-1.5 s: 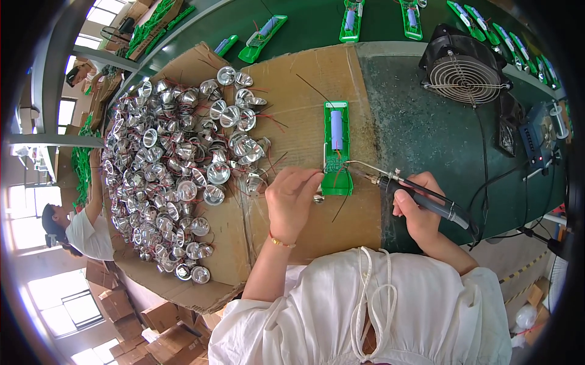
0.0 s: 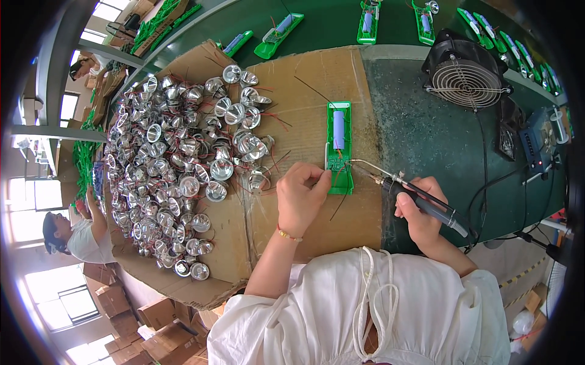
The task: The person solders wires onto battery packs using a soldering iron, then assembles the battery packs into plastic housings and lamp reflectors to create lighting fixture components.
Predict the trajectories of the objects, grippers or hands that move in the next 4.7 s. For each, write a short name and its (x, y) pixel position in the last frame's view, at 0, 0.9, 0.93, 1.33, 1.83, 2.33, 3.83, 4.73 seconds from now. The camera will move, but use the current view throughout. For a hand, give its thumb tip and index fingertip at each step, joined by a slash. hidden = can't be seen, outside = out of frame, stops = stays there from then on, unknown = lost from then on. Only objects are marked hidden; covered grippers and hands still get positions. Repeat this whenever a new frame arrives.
soldering iron with solder feed tube: (423, 203) (419, 204) (419, 205) (424, 201) (435, 197) (435, 197) (428, 201) (438, 199)
green plastic housing with battery: (279, 36) (279, 36) (279, 36) (279, 36) (279, 36) (279, 36) (279, 36) (325, 14)
left hand: (326, 172)/(322, 173) (335, 174)/(329, 172) (335, 174)/(329, 173) (337, 174)/(330, 177) (325, 179)/(319, 175) (323, 187)/(322, 177) (332, 172)/(326, 176) (317, 32)/(305, 18)
right hand: (400, 194)/(407, 189) (392, 195)/(400, 191) (391, 196)/(400, 192) (403, 193)/(410, 189) (419, 189)/(425, 186) (416, 189)/(423, 187) (409, 193)/(415, 189) (415, 185)/(423, 184)

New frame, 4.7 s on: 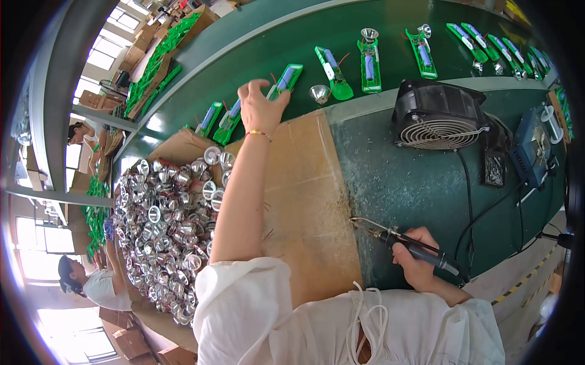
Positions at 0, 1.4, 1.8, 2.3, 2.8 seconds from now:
soldering iron with solder feed tube: (419, 252) (413, 260) (412, 265) (390, 261) (387, 260)
green plastic housing with battery: (283, 85) (313, 219) stops
silver lamp reflector with wires: (250, 223) (250, 223) (284, 256) hidden hidden
left hand: (284, 97)/(271, 85) (249, 243)/(252, 232) (276, 247)/(277, 245) (311, 244)/(307, 246) (310, 241)/(307, 246)
right hand: (394, 243)/(403, 239) (393, 255)/(402, 249) (389, 261)/(397, 254) (362, 257)/(370, 251) (361, 255)/(370, 251)

